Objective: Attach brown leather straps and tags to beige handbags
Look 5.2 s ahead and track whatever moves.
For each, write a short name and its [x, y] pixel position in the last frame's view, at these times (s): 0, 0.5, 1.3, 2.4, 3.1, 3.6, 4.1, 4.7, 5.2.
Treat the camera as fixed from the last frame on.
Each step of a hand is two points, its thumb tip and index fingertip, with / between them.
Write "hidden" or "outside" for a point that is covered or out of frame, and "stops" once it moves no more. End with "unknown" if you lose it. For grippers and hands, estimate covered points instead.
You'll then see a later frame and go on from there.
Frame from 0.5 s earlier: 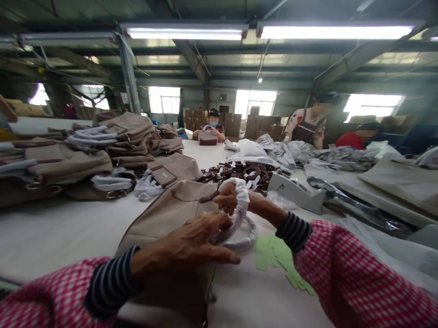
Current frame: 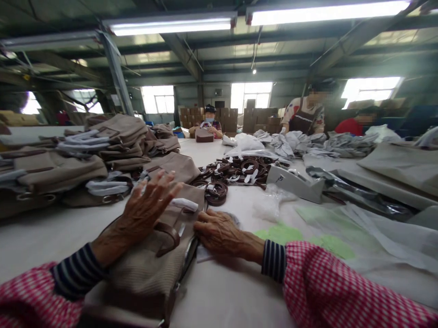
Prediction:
beige handbag with wrapped handles: [156, 251] [160, 250] [173, 262] [171, 242] [166, 249] [169, 241] [170, 241] [173, 241] [174, 243]
right hand: [199, 235]/[200, 234] [201, 243]/[212, 247] [215, 251]/[213, 246] [215, 231]/[211, 234] [210, 227]/[205, 226] [212, 229]/[208, 228] [206, 210]/[204, 210] [196, 203]/[197, 205] [191, 202]/[194, 204]

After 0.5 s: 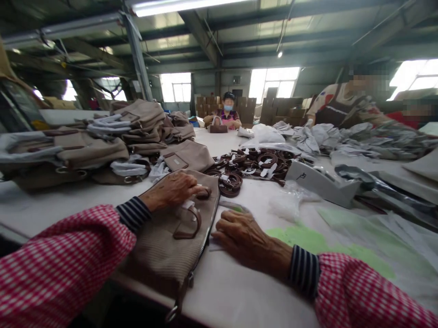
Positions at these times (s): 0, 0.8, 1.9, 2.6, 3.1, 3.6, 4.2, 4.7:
beige handbag with wrapped handles: [172, 232] [184, 246] [183, 227] [178, 232] [181, 225] [182, 225] stops
right hand: [212, 232]/[222, 237] [226, 242]/[223, 236] [226, 221]/[223, 224] [221, 217]/[216, 215] [223, 220]/[219, 217] [218, 200]/[215, 199] [209, 192]/[209, 194] [204, 190]/[206, 192]

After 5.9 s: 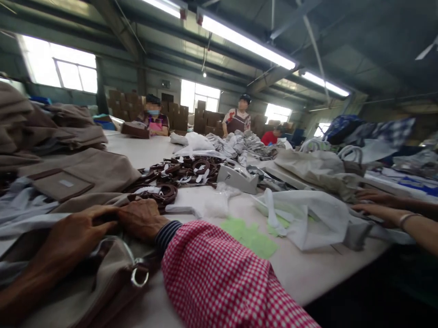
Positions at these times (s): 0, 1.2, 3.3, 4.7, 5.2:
beige handbag with wrapped handles: [92, 269] [93, 273] [114, 267] [92, 288] [91, 288]
left hand: [116, 218]/[119, 213] [113, 222]/[125, 209] [139, 237]/[135, 250] [125, 248]/[124, 257] [124, 247]/[128, 251]
right hand: [116, 217]/[123, 221] [136, 214]/[136, 215] [206, 164]/[207, 153] [211, 195]/[203, 194] [239, 240]/[237, 240]

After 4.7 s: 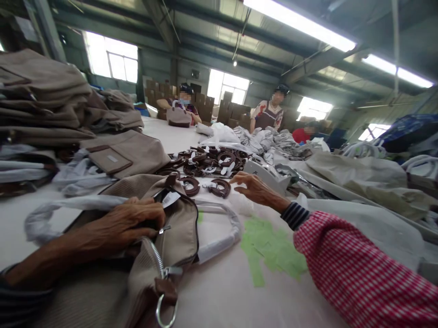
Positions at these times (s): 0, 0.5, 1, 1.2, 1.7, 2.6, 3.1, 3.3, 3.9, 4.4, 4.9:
beige handbag with wrapped handles: [127, 255] [126, 255] [121, 264] [119, 268] [127, 276] [127, 267] [121, 267] [120, 264] [129, 246] [129, 249] [128, 253]
small green paper tag: hidden hidden [258, 231] [251, 209] [169, 210] hidden hidden hidden hidden hidden hidden
right hand: [236, 189]/[228, 187] [265, 243]/[262, 243] [260, 229]/[267, 240] [247, 205]/[249, 213] [172, 209]/[172, 213] [175, 224]/[168, 223] [214, 193]/[210, 194] [219, 194]/[217, 192] [246, 201]/[244, 200] [241, 205]/[245, 211] [252, 285]/[249, 294]

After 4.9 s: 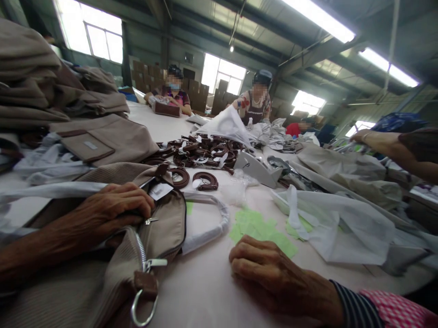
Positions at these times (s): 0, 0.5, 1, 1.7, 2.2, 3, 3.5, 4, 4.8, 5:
beige handbag with wrapped handles: [109, 246] [111, 251] [107, 253] [102, 251] [99, 259] [104, 261] [103, 262] [107, 255] [117, 235] [116, 235]
coiled brown leather strap: [205, 180] [205, 180] [205, 180] [205, 180] [205, 180] [205, 180] [205, 180] [205, 180] [202, 171] [200, 171]
left hand: [142, 213]/[143, 219] [143, 213]/[145, 219] [142, 216]/[142, 224] [140, 220]/[140, 229] [142, 220]/[139, 228] [141, 220]/[141, 228] [141, 220]/[142, 228] [142, 220]/[141, 229] [141, 222]/[141, 227] [139, 223]/[141, 228]
right hand: [239, 275]/[236, 283] [224, 202]/[226, 205] [221, 201]/[219, 207] [214, 183]/[213, 187] [211, 186]/[212, 188] [211, 190]/[212, 193] [207, 188]/[208, 190] [208, 188]/[209, 190] [199, 181]/[195, 179] [197, 180]/[192, 181]

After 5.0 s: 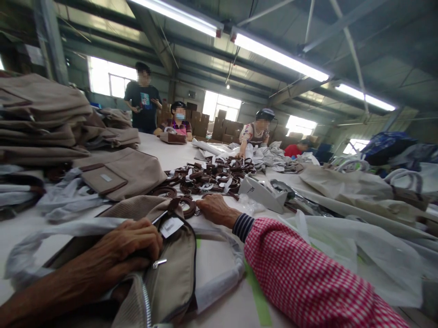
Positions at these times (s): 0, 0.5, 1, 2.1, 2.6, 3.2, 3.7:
beige handbag with wrapped handles: [127, 275] [116, 304] [104, 321] [108, 325] outside outside outside
coiled brown leather strap: [209, 200] [214, 219] [177, 239] [198, 243] [197, 240] [179, 238] [175, 237]
left hand: [150, 259]/[152, 265] [155, 255]/[154, 264] [157, 252]/[154, 260] [167, 262]/[157, 262] [159, 253]/[155, 261] [147, 256]/[140, 265] [144, 258]/[140, 267]
right hand: [204, 208]/[199, 209] [218, 213]/[220, 221] [188, 257]/[187, 266] [189, 261]/[190, 273] [188, 257]/[188, 269] [170, 268]/[174, 279] [170, 268]/[175, 278]

